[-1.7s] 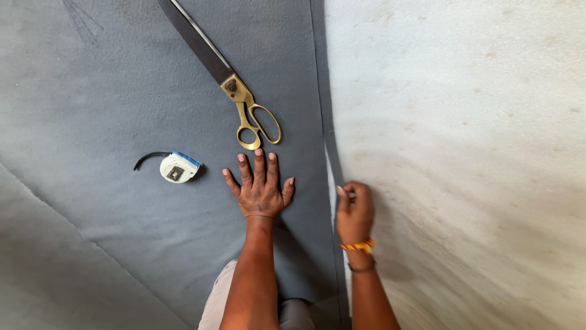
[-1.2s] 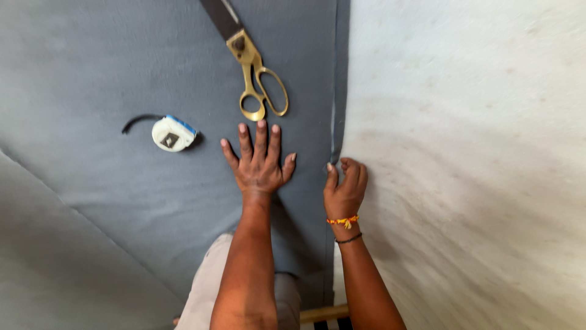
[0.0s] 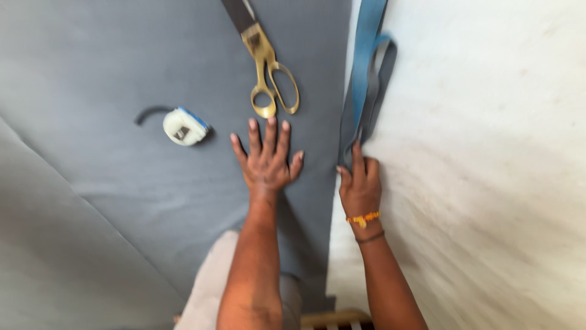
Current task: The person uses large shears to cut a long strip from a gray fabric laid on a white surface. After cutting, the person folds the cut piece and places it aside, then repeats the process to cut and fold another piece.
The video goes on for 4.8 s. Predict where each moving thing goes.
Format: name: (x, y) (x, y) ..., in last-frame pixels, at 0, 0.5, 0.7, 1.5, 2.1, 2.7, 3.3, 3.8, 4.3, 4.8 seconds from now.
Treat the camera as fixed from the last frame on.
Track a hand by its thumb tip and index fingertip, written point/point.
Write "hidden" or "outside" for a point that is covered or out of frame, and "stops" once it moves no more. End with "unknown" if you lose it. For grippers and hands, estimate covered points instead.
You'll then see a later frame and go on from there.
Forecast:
large brass-handled shears: (255, 41) (255, 41) (255, 41) (268, 43) (273, 49) (272, 50) (269, 51) (276, 52) (268, 41) outside
white tape measure: (185, 127) (185, 127) (185, 127) (185, 127) (176, 127) outside outside outside outside outside
long gray and blue fabric strip: (366, 96) (367, 98) outside outside stops
left hand: (298, 147)/(285, 121) (298, 149)/(284, 121) (298, 150)/(284, 121) (295, 149)/(285, 124) (157, 139)/(127, 101) outside (143, 69)/(1, 28) (137, 62)/(15, 26) (139, 64)/(23, 26) (131, 66)/(15, 24)
right hand: (341, 168)/(356, 148) (383, 145)/(395, 124) (511, 60)/(558, 8) (247, 51)/(268, 16) (251, 52)/(266, 13) (251, 55)/(268, 15) (247, 51)/(264, 12) (253, 53)/(269, 16) (235, 42)/(256, 16) outside

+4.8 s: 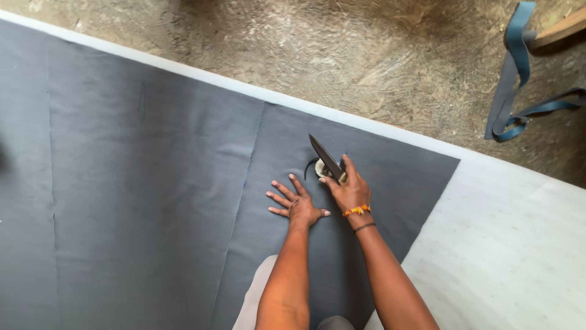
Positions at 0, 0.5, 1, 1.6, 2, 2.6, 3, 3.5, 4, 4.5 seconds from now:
large brass-handled shears: (340, 176) (303, 191) (197, 175) (141, 137) (184, 117) (200, 118) (196, 113) (176, 128) (200, 134) (201, 123)
white tape measure: (323, 169) (321, 174) (246, 158) (190, 137) stops
left hand: (331, 212)/(289, 176) (286, 221)/(269, 184) (178, 185)/(144, 190) (165, 186)/(130, 192) (175, 186)/(144, 189) (162, 186)/(134, 190) (166, 185)/(135, 189) (176, 224)/(171, 230) (402, 230)/(401, 252) (401, 197)/(402, 235)
right hand: (324, 178)/(346, 158) (308, 187)/(331, 167) (241, 173)/(244, 147) (189, 136)/(196, 121) (222, 129)/(219, 103) (226, 124)/(221, 96) (229, 125)/(223, 96) (220, 124)/(214, 95) (219, 120)/(213, 94) (222, 101)/(194, 83)

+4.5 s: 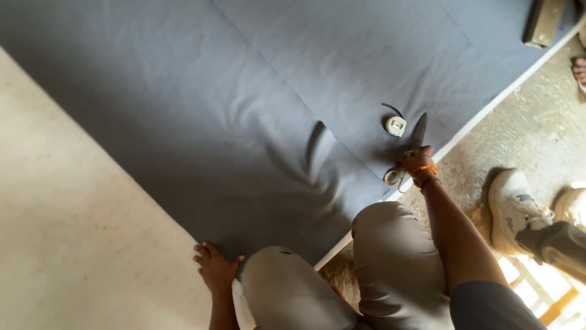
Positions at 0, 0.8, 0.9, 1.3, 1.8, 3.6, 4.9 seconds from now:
gray fabric panel with blue backing: (192, 115) (205, 125) (206, 124) (215, 135) (230, 148) (36, 84) (220, 157)
left hand: (245, 257)/(204, 243) (236, 265)/(231, 268) (235, 269)/(228, 272) (242, 285)/(231, 283) (190, 215)/(167, 220) outside (232, 269)/(231, 275)
right hand: (397, 161)/(420, 151) (343, 160)/(352, 149) (346, 164)/(354, 154) (359, 181)/(362, 170) (288, 106)/(290, 81) outside (338, 151)/(342, 139)

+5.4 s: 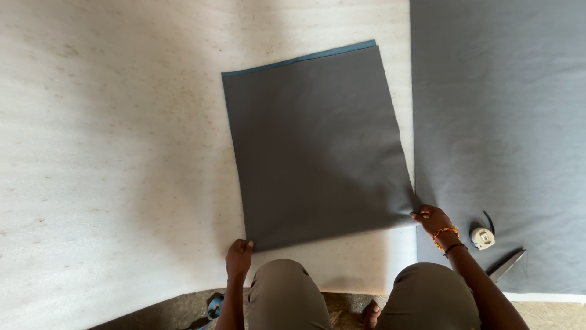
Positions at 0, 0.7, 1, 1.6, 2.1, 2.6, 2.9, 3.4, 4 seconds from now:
gray fabric panel with blue backing: (316, 147) (321, 181) (322, 172) (321, 189) (324, 188) (324, 174) (328, 178) (328, 179) (351, 195)
left hand: (251, 242)/(248, 247) (250, 279)/(246, 272) (232, 233)/(234, 236) (252, 306)/(250, 312) (266, 160)/(261, 161) (307, 113)/(301, 109) (307, 116)/(301, 108) (293, 121)/(286, 114) (291, 196)/(292, 195)
right hand: (410, 214)/(417, 215) (431, 258)/(436, 252) (443, 213)/(440, 208) (433, 274)/(431, 271) (417, 174)/(422, 168) (413, 183)/(422, 159) stops

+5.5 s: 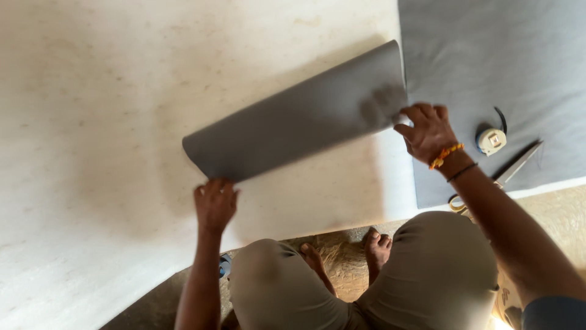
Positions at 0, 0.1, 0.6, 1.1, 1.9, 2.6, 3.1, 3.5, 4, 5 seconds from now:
large brass-handled shears: (497, 184) (497, 184) (497, 184) (497, 184) (494, 183) (389, 188) stops
white tape measure: (492, 140) (492, 140) (492, 140) (492, 140) (492, 140) (500, 141) (399, 178) hidden hidden hidden
gray fabric panel with blue backing: (302, 115) (303, 116) (292, 125) (276, 135) (260, 147) stops
gray fabric panel with blue backing: (494, 78) (494, 78) (494, 78) (494, 78) (494, 78) (494, 78) (494, 78) (524, 40) (499, 58) (455, 72)
left hand: (233, 186)/(228, 184) (241, 191)/(231, 186) (220, 169)/(211, 172) (210, 170)/(190, 172) (238, 174)/(226, 161) (352, 192)/(344, 171) (394, 188)/(392, 167) (403, 191)/(411, 177) (342, 192)/(332, 181) (370, 87)/(358, 76)
right hand: (404, 132)/(396, 129) (407, 141)/(402, 129) (381, 117)/(400, 97) (445, 135)/(460, 130) (484, 173)/(500, 176) (463, 145)/(488, 128) (386, 188)/(392, 169) (434, 189)/(438, 183) (408, 214)/(407, 212) (577, 88)/(574, 92)

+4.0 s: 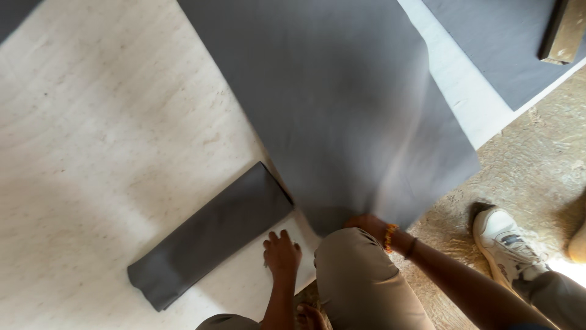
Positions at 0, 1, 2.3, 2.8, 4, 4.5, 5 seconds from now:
gray fabric panel with blue backing: (334, 101) (334, 113) (301, 104) (294, 95) (253, 62) (159, 68) (256, 184)
left hand: (294, 243)/(283, 237) (273, 156)/(264, 152) (243, 212)/(237, 200) (221, 177)/(219, 180) outside outside (139, 317)/(143, 305)
right hand: (351, 237)/(351, 235) (414, 85)/(419, 86) (427, 145)/(424, 140) (418, 98)/(421, 99) (500, 43)/(503, 45) outside (468, 170)/(462, 166)

